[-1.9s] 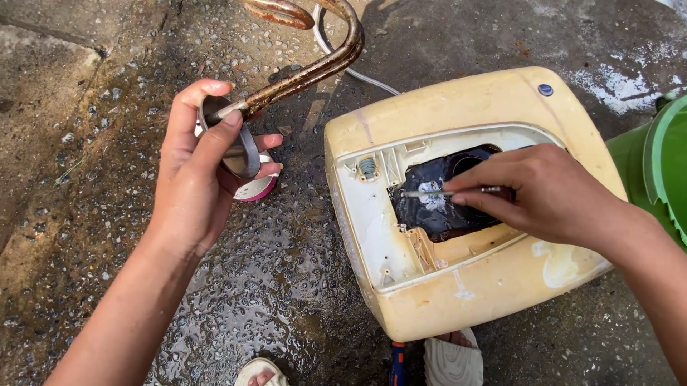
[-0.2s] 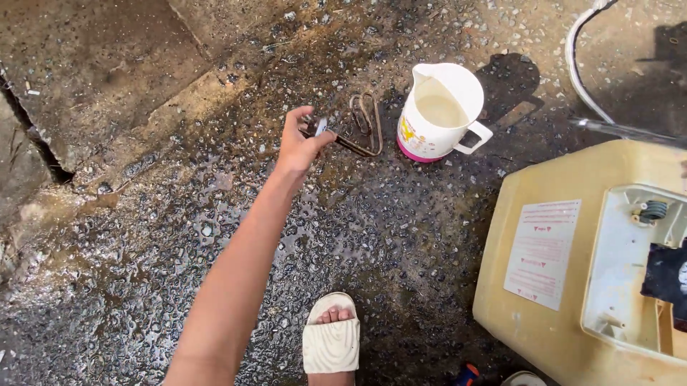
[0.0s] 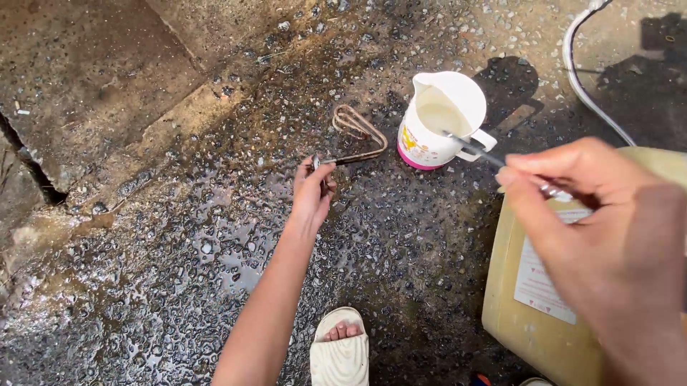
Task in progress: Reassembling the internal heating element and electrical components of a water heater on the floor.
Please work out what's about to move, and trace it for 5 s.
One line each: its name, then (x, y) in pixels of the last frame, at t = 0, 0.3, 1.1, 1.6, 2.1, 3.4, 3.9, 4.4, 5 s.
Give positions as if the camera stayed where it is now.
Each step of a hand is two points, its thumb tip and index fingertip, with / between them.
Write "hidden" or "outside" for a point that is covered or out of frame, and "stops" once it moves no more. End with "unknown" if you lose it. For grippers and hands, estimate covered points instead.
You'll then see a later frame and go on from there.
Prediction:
heating element with oval steel flange: (352, 155) (346, 163) (360, 171) (378, 181) (398, 162) outside outside outside hidden
thin metal screwdriver shaft: (505, 166) (423, 213) (429, 237) (447, 211) (456, 184) outside outside outside hidden
left hand: (328, 167)/(318, 154) (337, 175)/(320, 165) (370, 205)/(381, 179) (390, 198)/(379, 165) (410, 208)/(397, 125) outside unknown
right hand: (512, 183)/(518, 167) (432, 230)/(431, 224) (425, 253)/(418, 239) (438, 223)/(424, 208) (428, 205)/(430, 167) outside unknown

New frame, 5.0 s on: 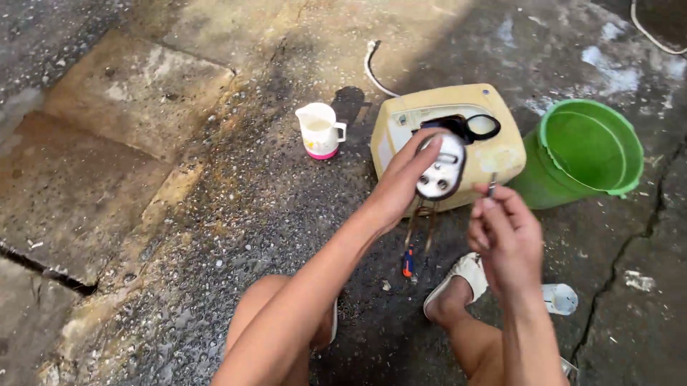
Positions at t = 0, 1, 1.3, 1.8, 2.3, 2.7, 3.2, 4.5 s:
heating element with oval steel flange: (437, 177) (427, 260) (418, 261) (434, 261) (435, 264) (440, 256) (444, 256) (433, 259)
thin metal screwdriver shaft: (491, 191) (452, 260) (440, 281) (448, 283) (450, 274) (453, 272) (451, 269) (451, 276)
left hand: (437, 138)/(450, 134) (426, 225)/(441, 228) (416, 219)/(431, 224) (435, 228)/(448, 232) (443, 229)/(457, 235) (444, 224)/(455, 226) (453, 231)/(461, 233) (440, 222)/(456, 227)
right hand: (486, 199)/(477, 180) (452, 282)/(449, 245) (449, 282)/(437, 251) (455, 290)/(444, 255) (455, 278)/(442, 253) (453, 277)/(444, 247) (455, 272)/(446, 245) (456, 281)/(446, 248)

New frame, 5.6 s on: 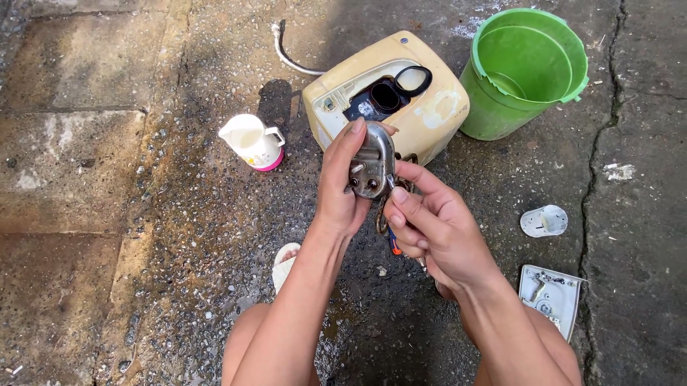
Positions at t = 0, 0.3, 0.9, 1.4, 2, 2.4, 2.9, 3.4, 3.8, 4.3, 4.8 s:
thin metal screwdriver shaft: (395, 191) (397, 193) (401, 199) (397, 192) (399, 189) (398, 185) (405, 187) (407, 185) (405, 183) (407, 188) (403, 192)
left hand: (359, 125)/(383, 133) (364, 129)/(390, 136) (366, 129)/(392, 135) (362, 124)/(389, 130) (369, 126)/(396, 131) (369, 130)/(394, 138) (379, 138)/(394, 148) (387, 146)/(396, 157) (385, 152)/(391, 160) (391, 150)/(399, 158) (388, 150)/(397, 158)
right hand: (399, 195)/(384, 161) (403, 198)/(386, 168) (402, 199)/(387, 169) (400, 191)/(385, 165) (403, 189)/(389, 170) (402, 186)/(390, 170) (408, 182)/(396, 177) (407, 177)/(391, 170) (406, 180)/(387, 173) (408, 179)/(387, 170) (404, 182)/(382, 169)

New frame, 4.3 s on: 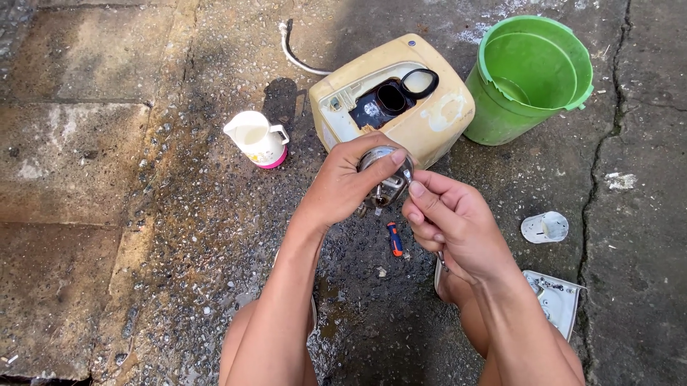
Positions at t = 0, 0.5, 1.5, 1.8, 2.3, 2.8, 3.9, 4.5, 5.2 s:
heating element with oval steel flange: (385, 182) (380, 180) (402, 180) (403, 171) (377, 160) (376, 158) (382, 158) stops
thin metal screwdriver shaft: (414, 190) (410, 194) (448, 200) (458, 193) (467, 187) (407, 191) (413, 180) (406, 187) (407, 185)
left hand: (400, 151)/(407, 160) (397, 151)/(404, 159) (412, 176)/(427, 159) (413, 162)/(411, 129) (408, 152)/(381, 121) (395, 150)/(393, 122) (404, 148)/(403, 126) (411, 146)/(404, 119) (408, 149)/(407, 125)
right hand: (415, 181)/(394, 171) (411, 183)/(389, 170) (444, 168)/(425, 170) (452, 158)/(438, 142) (472, 156)/(468, 141) (415, 199)/(404, 169) (418, 191)/(404, 166) (417, 194)/(401, 173) (417, 191)/(401, 173)

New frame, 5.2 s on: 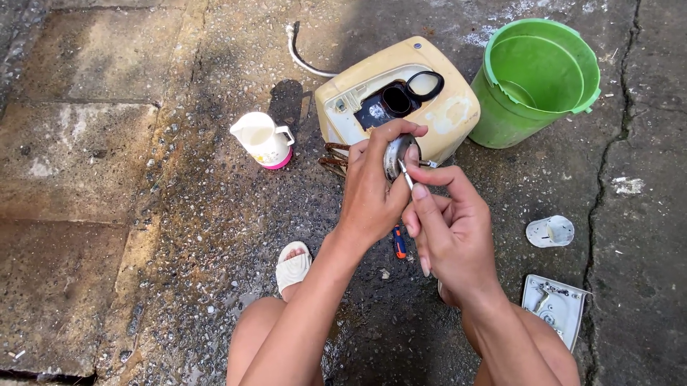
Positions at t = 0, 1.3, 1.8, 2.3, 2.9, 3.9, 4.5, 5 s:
heating element with oval steel flange: (391, 158) (387, 158) (386, 159) (387, 160) (387, 161) (385, 162) (383, 172) (386, 176)
thin metal screwdriver shaft: (411, 186) (409, 185) (409, 184) (412, 182) (407, 190) (409, 189) (403, 199) (419, 192)
left hand: (412, 151)/(412, 127) (410, 148)/(415, 128) (412, 151)/(415, 128) (412, 154)/(417, 129) (413, 155)/(418, 130) (407, 157)/(409, 122) (404, 187)/(413, 159) (405, 184)/(413, 164)
right hand: (420, 192)/(405, 174) (419, 192)/(404, 172) (419, 192)/(404, 173) (420, 191)/(405, 170) (417, 194)/(405, 174) (417, 199)/(404, 178) (417, 204)/(398, 190) (427, 200)/(408, 184)

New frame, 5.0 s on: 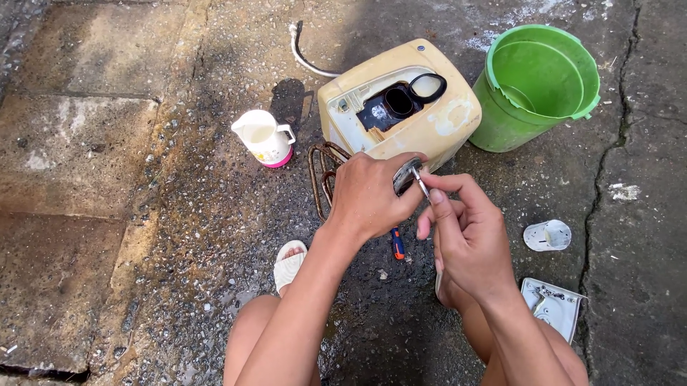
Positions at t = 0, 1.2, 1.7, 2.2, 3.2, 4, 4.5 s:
heating element with oval steel flange: (393, 176) (387, 160) (403, 175) (404, 166) (399, 151) (391, 158) (392, 157)
thin metal screwdriver shaft: (426, 192) (455, 168) (454, 182) (509, 158) (423, 194) (416, 196) (414, 195)
left hand: (412, 184)/(420, 165) (375, 145)/(378, 120) (383, 163)/(395, 140) (402, 154)/(431, 134) (388, 131)/(408, 106) (380, 142)/(396, 135) (382, 141)/(396, 136)
right hand: (434, 201)/(415, 184) (418, 167)/(418, 151) (421, 191)/(415, 168) (495, 171)/(483, 139) (434, 207)/(432, 183) (427, 207)/(436, 158) (426, 205)/(437, 154)

